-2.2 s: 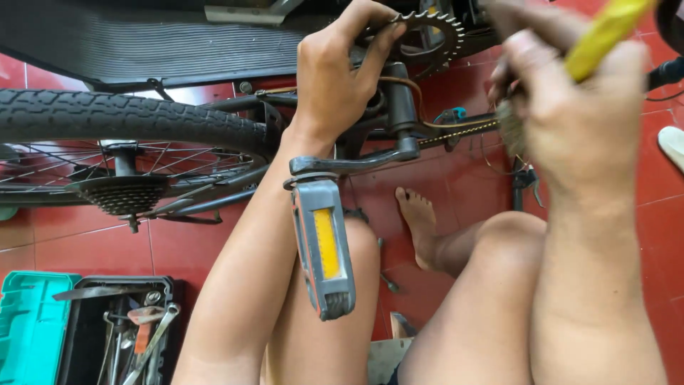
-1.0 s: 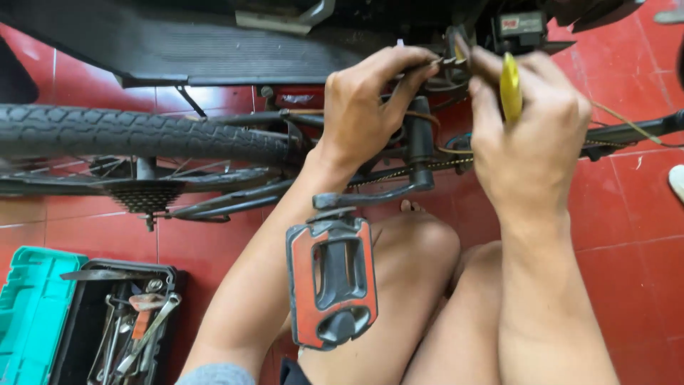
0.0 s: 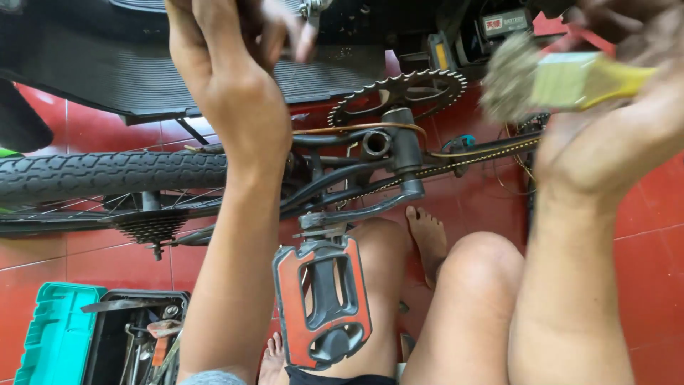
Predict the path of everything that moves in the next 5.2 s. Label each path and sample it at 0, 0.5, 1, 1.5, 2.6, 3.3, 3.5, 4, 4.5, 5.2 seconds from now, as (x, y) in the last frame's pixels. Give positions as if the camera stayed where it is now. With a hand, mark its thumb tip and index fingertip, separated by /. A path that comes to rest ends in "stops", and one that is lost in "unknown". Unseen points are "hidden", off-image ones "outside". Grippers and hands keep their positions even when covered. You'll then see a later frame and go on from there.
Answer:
yellow-handled paintbrush: (586, 81) (596, 59) (426, 13) (487, 9) (555, 29) (572, 30) (547, 39) (535, 59) (515, 54) (552, 31)
thin metal file: (267, 37) (341, 83) (326, 65) (316, 65) (314, 65) (317, 67) (314, 67) (316, 71) (319, 65) (314, 66)
bicycle crankset with chainring and orange pedals: (398, 107) (396, 105) (397, 103) (399, 106) (418, 100) (422, 103) (420, 102) (423, 108) (411, 112) (408, 108)
left hand: outside (359, 73)/(357, 89) (340, 71)/(346, 77) (329, 67)/(342, 78) (328, 66)/(342, 79) (330, 68)/(344, 80) (327, 68)/(343, 80) (330, 72)/(344, 85) (331, 71)/(346, 79) (328, 69)/(343, 79)
right hand: (679, 39)/outside (527, 40)/(561, 13) (417, 24)/outside (489, 6)/outside (531, 30)/(534, 26) (582, 18)/(569, 14) (520, 41)/(515, 35) (471, 70)/(491, 49) (463, 59)/(472, 42) (503, 16)/(509, 16)

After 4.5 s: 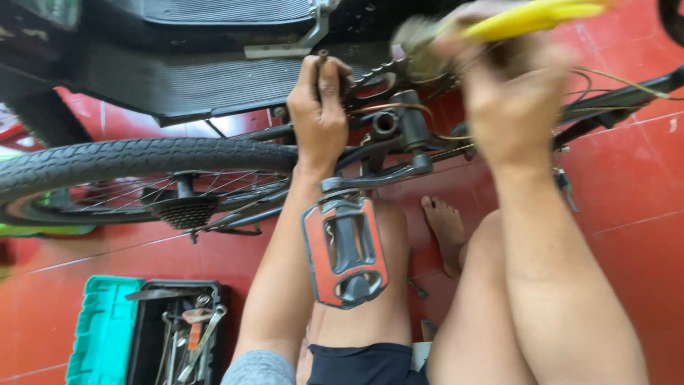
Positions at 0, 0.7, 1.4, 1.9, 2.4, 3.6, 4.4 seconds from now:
yellow-handled paintbrush: (492, 29) (520, 2) (488, 15) (450, 4) outside (534, 13) (515, 26)
left hand: (333, 66)/(347, 72) (330, 64)/(344, 72) (326, 62)/(338, 80) (326, 64)/(339, 84) (325, 68)/(337, 84) (331, 69)/(340, 84) (335, 71)/(348, 84)
right hand: (446, 39)/(451, 23) outside (492, 5)/(481, 3) (445, 13)/(437, 9) outside (520, 18)/(521, 10) (499, 36)/(499, 26)

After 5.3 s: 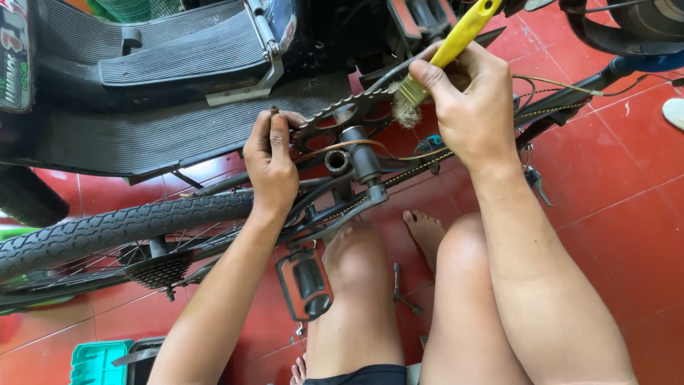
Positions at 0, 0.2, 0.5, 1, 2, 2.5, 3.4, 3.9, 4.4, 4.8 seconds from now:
yellow-handled paintbrush: (445, 56) (444, 50) (455, 51) (421, 71) (461, 69) (444, 103) (375, 161) (368, 156) (358, 136) (427, 141)
thin metal file: (274, 115) (270, 119) (274, 118) (289, 115) (290, 110) (362, 106) (357, 116) (366, 113) (376, 110) (384, 108)
left hand: (281, 121)/(298, 125) (277, 122)/(296, 128) (280, 121)/(297, 127) (298, 117)/(310, 121) (292, 117)/(319, 103) (348, 124)/(336, 83) (352, 128)/(343, 112) (353, 122)/(342, 107) (352, 130)/(346, 108) (354, 121)/(349, 100)
right hand: (418, 71)/(418, 61) (431, 56)/(431, 44) (433, 56)/(439, 43) (375, 86)/(381, 65) (444, 90)/(430, 67) (383, 104)/(388, 90) (364, 131)/(350, 95) (371, 132)/(352, 89) (367, 129)/(352, 86) (394, 132)/(386, 100)

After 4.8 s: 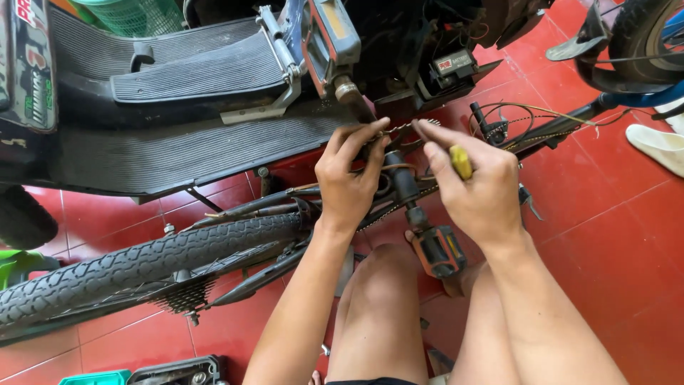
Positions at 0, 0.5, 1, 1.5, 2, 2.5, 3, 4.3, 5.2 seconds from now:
yellow-handled paintbrush: (462, 165) (412, 150) (415, 157) (416, 162) (446, 184) (434, 166) (436, 155) (414, 151) (412, 178)
bicycle crankset with chainring and orange pedals: (389, 145) (397, 147) (400, 152) (401, 156) (395, 162) (399, 163) (398, 162) (396, 156) (391, 153)
left hand: (386, 143)/(384, 124) (387, 141)/(386, 134) (391, 141)/(390, 137) (389, 144)/(394, 139) (391, 141)/(391, 135) (391, 140)/(391, 134) (394, 142)/(398, 133) (390, 140)/(394, 129) (388, 138)/(390, 127)
right hand: (430, 156)/(423, 125) (406, 144)/(387, 112) (412, 156)/(391, 119) (417, 161)/(396, 124) (442, 186)/(419, 154) (420, 159)/(406, 128) (414, 150)/(410, 123) (417, 157)/(403, 110) (421, 184)/(406, 150)

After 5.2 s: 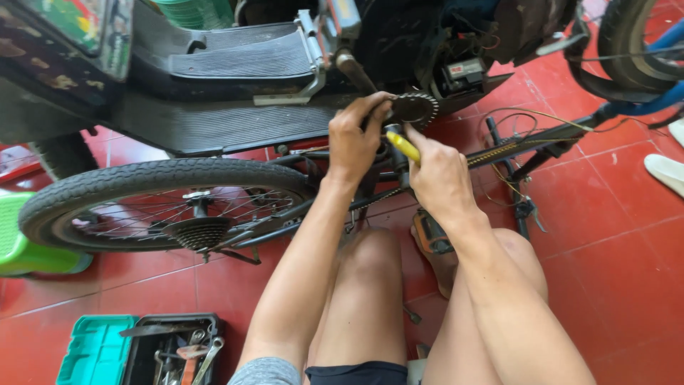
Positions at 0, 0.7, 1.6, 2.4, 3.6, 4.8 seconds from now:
yellow-handled paintbrush: (407, 149) (428, 138) (394, 115) (399, 137) (408, 139) (413, 115)
thin metal file: hidden (412, 108) hidden hidden hidden (391, 93)
left hand: (387, 106)/(390, 96) (384, 106)/(381, 106) (380, 106)/(385, 104) (387, 109)/(390, 101) (385, 106)/(378, 108) (384, 110)/(385, 104)
right hand: (415, 155)/(404, 123) (416, 128)/(407, 98) (403, 123)/(391, 79) (411, 137)/(402, 89) (408, 128)/(399, 95) (397, 106)/(389, 84)

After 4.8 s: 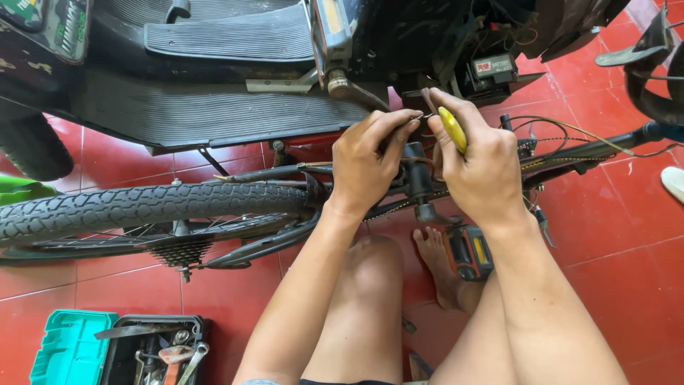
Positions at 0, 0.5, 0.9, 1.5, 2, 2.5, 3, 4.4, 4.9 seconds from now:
yellow-handled paintbrush: (454, 133) (447, 144) (435, 140) (495, 154) (472, 184) (432, 144) (434, 179) (427, 163) (427, 159)
thin metal file: (430, 104) (439, 109) (455, 113) (481, 117) (463, 142) (446, 138) (431, 134) hidden hidden
bicycle crankset with chainring and orange pedals: (410, 137) (416, 134) (420, 135) (422, 134) stops
right hand: (434, 120)/(427, 93) (433, 137)/(433, 98) (441, 142)/(434, 97) (485, 161)/(477, 119) (468, 172)/(461, 130) (441, 129)/(440, 92) (446, 176)/(433, 138) (436, 148)/(427, 107) (440, 162)/(423, 116)

